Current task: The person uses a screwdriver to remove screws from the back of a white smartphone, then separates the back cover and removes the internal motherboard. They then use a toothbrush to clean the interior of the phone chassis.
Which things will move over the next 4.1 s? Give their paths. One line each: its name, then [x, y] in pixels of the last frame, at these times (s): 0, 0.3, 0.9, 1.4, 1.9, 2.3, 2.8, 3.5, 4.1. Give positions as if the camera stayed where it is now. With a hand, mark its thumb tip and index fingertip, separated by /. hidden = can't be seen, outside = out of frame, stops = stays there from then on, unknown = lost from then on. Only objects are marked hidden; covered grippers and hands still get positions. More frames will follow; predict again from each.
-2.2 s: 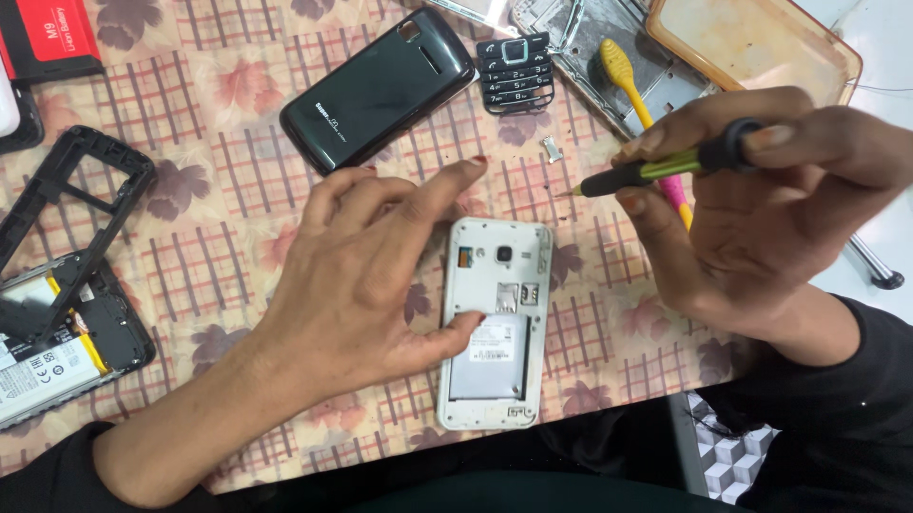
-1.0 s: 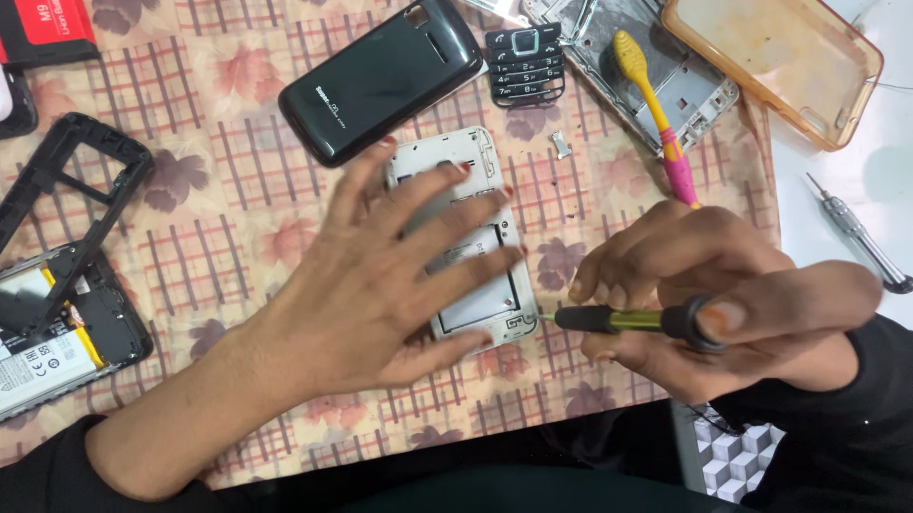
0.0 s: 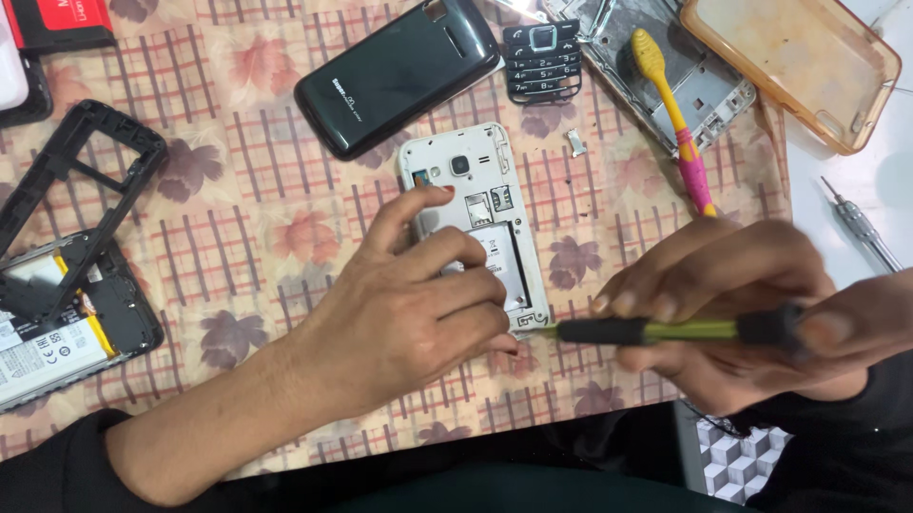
black and green screwdriver: [678, 331] [649, 315] [620, 427] [622, 414] [709, 110] [781, 213] [654, 306] [651, 292] [670, 309]
left hand: [511, 360]/[486, 332] [506, 362]/[467, 315] [538, 467]/[501, 402] [527, 408]/[505, 374] [513, 375]/[496, 326] [507, 368]/[493, 322] [486, 378]/[499, 322] [451, 385]/[474, 323] [474, 378]/[488, 313]
right hand: [632, 343]/[687, 299] [596, 335]/[559, 331] [540, 418]/[548, 420] [562, 345]/[561, 364] [640, 185]/[649, 174] [734, 239]/[806, 203] [632, 329]/[710, 268] [621, 347]/[669, 270] [668, 320]/[726, 289]

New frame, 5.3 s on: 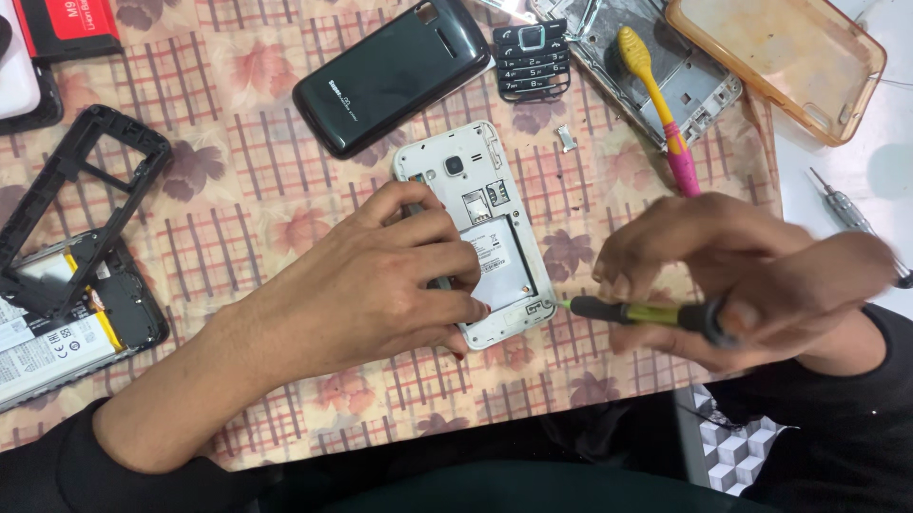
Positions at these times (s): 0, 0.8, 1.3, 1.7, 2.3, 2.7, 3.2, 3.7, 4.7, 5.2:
black and green screwdriver: [645, 313] [638, 312] [646, 302] [717, 258] [695, 155] [706, 191] [633, 325] [616, 360] [627, 356] [626, 340]
black phone chassis with silver battery bay: [481, 245] [481, 246] [481, 243] [484, 243] [484, 241] [486, 239] [487, 241] [496, 257] [489, 248] [489, 249]
left hand: [459, 366]/[473, 320] [456, 368]/[467, 324] [459, 371]/[471, 322] [460, 370]/[477, 323] [476, 343]/[482, 322] [465, 319]/[480, 318] [492, 325]/[490, 320] [480, 315]/[490, 306] [494, 338]/[505, 276] [494, 337]/[507, 274]
right hand: [637, 350]/[700, 301] [635, 342]/[689, 304] [635, 331]/[640, 288] [645, 285]/[734, 230] [653, 183]/[759, 105] [626, 232]/[814, 175] [612, 366]/[618, 290] [626, 411]/[625, 338] [672, 389]/[616, 332] [610, 372]/[690, 338]

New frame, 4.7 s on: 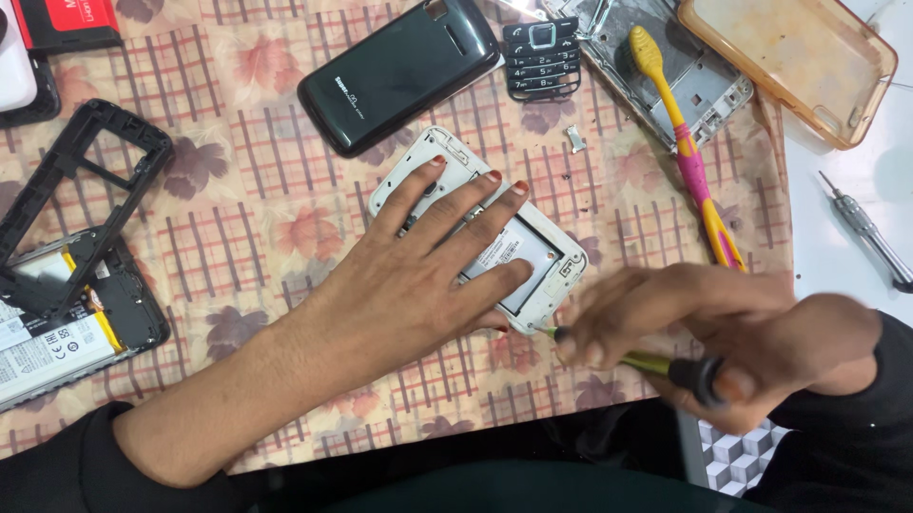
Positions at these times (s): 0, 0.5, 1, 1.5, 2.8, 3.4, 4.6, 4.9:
black and green screwdriver: [639, 361] [638, 345] [647, 326] [636, 327] [634, 330] [649, 351] [717, 171] [718, 152]
black phone chassis with silver battery bay: [495, 248] [494, 248] [496, 248] [495, 248] [496, 250] [501, 248] [503, 248] [511, 258]
left hand: [499, 338]/[510, 276] [499, 337]/[513, 274] [498, 339]/[512, 276] [496, 338]/[516, 273] [493, 338]/[514, 274] [501, 316]/[504, 291] [494, 308]/[498, 294] [506, 337]/[520, 226]
right hand: [683, 394]/[630, 337] [619, 376]/[709, 346] [637, 347]/[739, 303] [622, 343]/[713, 311] [631, 351]/[709, 326] [636, 375]/[678, 365] [707, 191]/[817, 141] [705, 170]/[821, 103]

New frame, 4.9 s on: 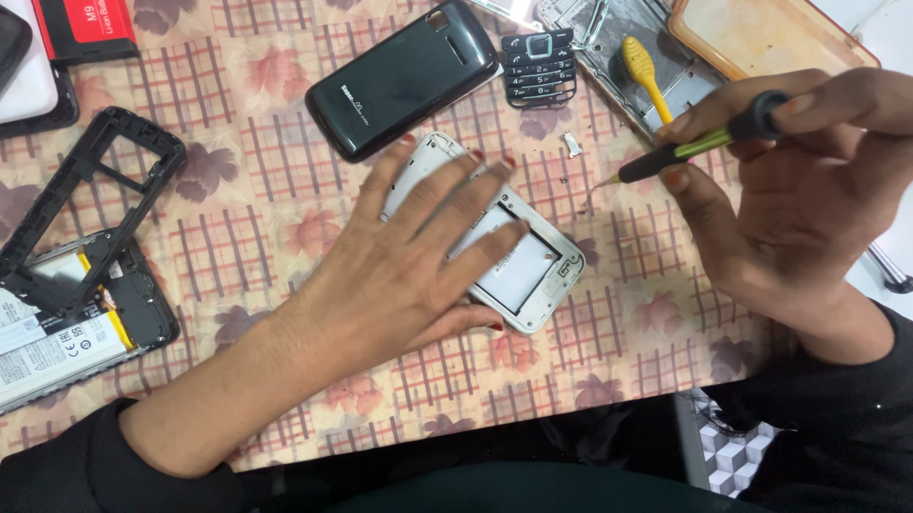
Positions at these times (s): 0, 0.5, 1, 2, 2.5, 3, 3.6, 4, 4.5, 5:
black and green screwdriver: [692, 148] [720, 149] [602, 136] [609, 140] stops
white smartphone back frame: [481, 234] [499, 267] [508, 312] [505, 285] [497, 273] [479, 287] [263, 93] [338, 112] [325, 113] [325, 113]
black phone chassis with silver battery bay: [502, 256] [505, 284] [515, 326] [518, 294] [511, 288] [506, 289] [506, 289] [493, 290] [518, 232] [547, 222]
phone screen panel with copper backing: hidden hidden hidden hidden hidden hidden [471, 329] [471, 329] [476, 273] [478, 266]
blue phone motherboard: hidden hidden hidden hidden [504, 234] [504, 234] [504, 234] [470, 236] [475, 181] [491, 174]
small blue L-shaped circuit board: hidden hidden hidden hidden hidden hidden [539, 351] [533, 356] [599, 283] [640, 254]
left hand: [501, 336]/[513, 227] [489, 353]/[509, 240] [472, 385]/[522, 225] [483, 378]/[495, 348] [485, 367]/[494, 341] [471, 339]/[490, 289] [240, 59]/outside [363, 114]/[342, 84] [468, 230]/[419, 232] [441, 200]/[411, 174]
right hand: [688, 168]/[787, 100] [682, 148]/[768, 91] [560, 223]/[571, 198] [535, 389]/[528, 396] [527, 355]/[550, 385] [567, 316]/[611, 310] [572, 221]/[599, 180] [551, 377]/[534, 328] [595, 313]/[583, 266] [644, 277]/[625, 239]

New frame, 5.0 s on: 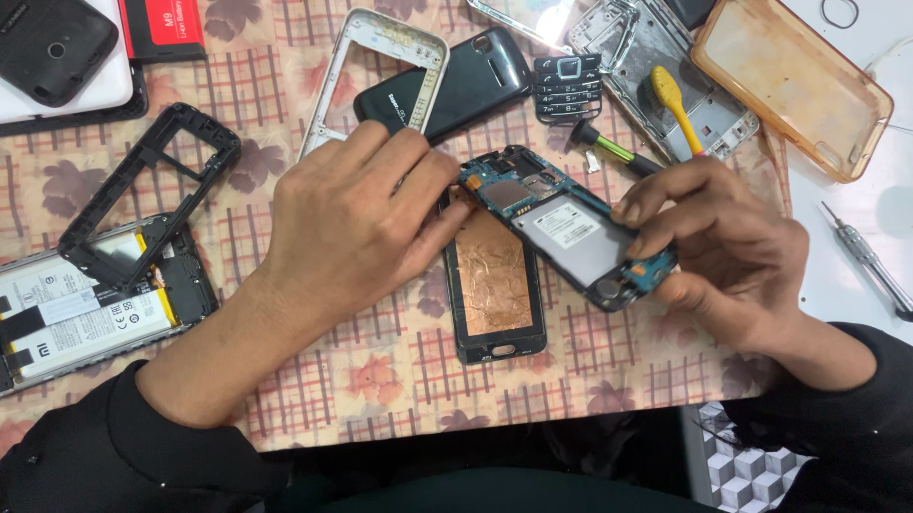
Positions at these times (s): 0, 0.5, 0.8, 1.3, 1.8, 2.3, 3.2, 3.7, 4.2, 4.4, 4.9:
black phone chassis with silver battery bay: [561, 228] [509, 261] [518, 280] [519, 300] [492, 300] [491, 296] [496, 303] [493, 296] [476, 290] [478, 291] [508, 323]
phone screen panel with copper backing: [492, 271] [464, 285] [476, 300] [478, 324] [462, 324] [459, 322] [474, 327] [473, 326] [445, 315] [447, 315] [478, 353]
blue phone motherboard: [511, 184] [492, 211] [499, 232] [499, 255] [494, 258] [494, 254] [499, 262] [500, 262] [486, 253] [488, 256] [521, 289]
small blue L-shaped circuit board: [651, 269] [570, 354] [565, 374] [571, 398] [526, 386] [519, 389] [532, 406] [533, 400] [563, 322] [575, 290] [605, 211]
left hand: [461, 206]/[435, 179] [433, 219]/[447, 197] [431, 217]/[442, 214] [429, 258]/[429, 258] [440, 258]/[439, 252] [438, 256]/[429, 252] [454, 254]/[431, 264] [448, 250]/[434, 261] [434, 241]/[413, 247] [433, 244]/[417, 246] [462, 272]/[460, 269]
right hand: [653, 292]/[638, 255] [576, 391]/[567, 337] [576, 405]/[573, 356] [588, 423]/[592, 399] [543, 386]/[538, 375] [530, 394]/[534, 375] [541, 418]/[547, 394] [541, 419]/[548, 387] [549, 370]/[556, 359] [584, 275]/[590, 268] [541, 340]/[531, 241]

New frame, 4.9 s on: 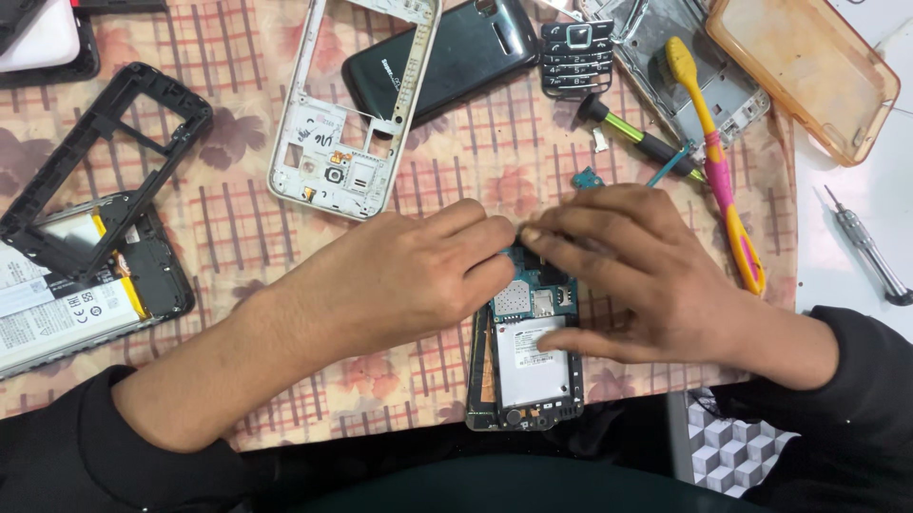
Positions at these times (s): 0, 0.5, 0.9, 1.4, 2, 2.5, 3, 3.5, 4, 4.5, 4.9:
black phone chassis with silver battery bay: [529, 335] [514, 333] [509, 327] [508, 289] [509, 282] [512, 284] [474, 305] [480, 306] stops
blue phone motherboard: [531, 289] [540, 270] [678, 136] [766, 66] stops
yellow and pink toothbrush: [718, 168] [718, 168] [718, 168] [718, 168] [781, 115] [648, 236] [660, 210] [624, 227] [602, 255] [599, 278] [605, 242]
left hand: [465, 269]/[464, 267] [463, 273]/[458, 269] [467, 266]/[457, 266] [452, 223]/[443, 239] [435, 237]/[456, 220] [433, 247]/[445, 229] [444, 252]/[453, 232] [454, 250]/[458, 225] [459, 282]/[509, 172] [455, 304]/[525, 158] [447, 298]/[509, 154]
right hand: [548, 341]/[541, 239] [573, 299]/[573, 252] [728, 163]/[729, 134] [730, 141]/[773, 103] [793, 151]/[797, 72] [698, 247]/[657, 230] [730, 219]/[693, 205] [705, 242]/[666, 229] [660, 265]/[647, 258] [651, 296]/[648, 281] [651, 270]/[652, 258]

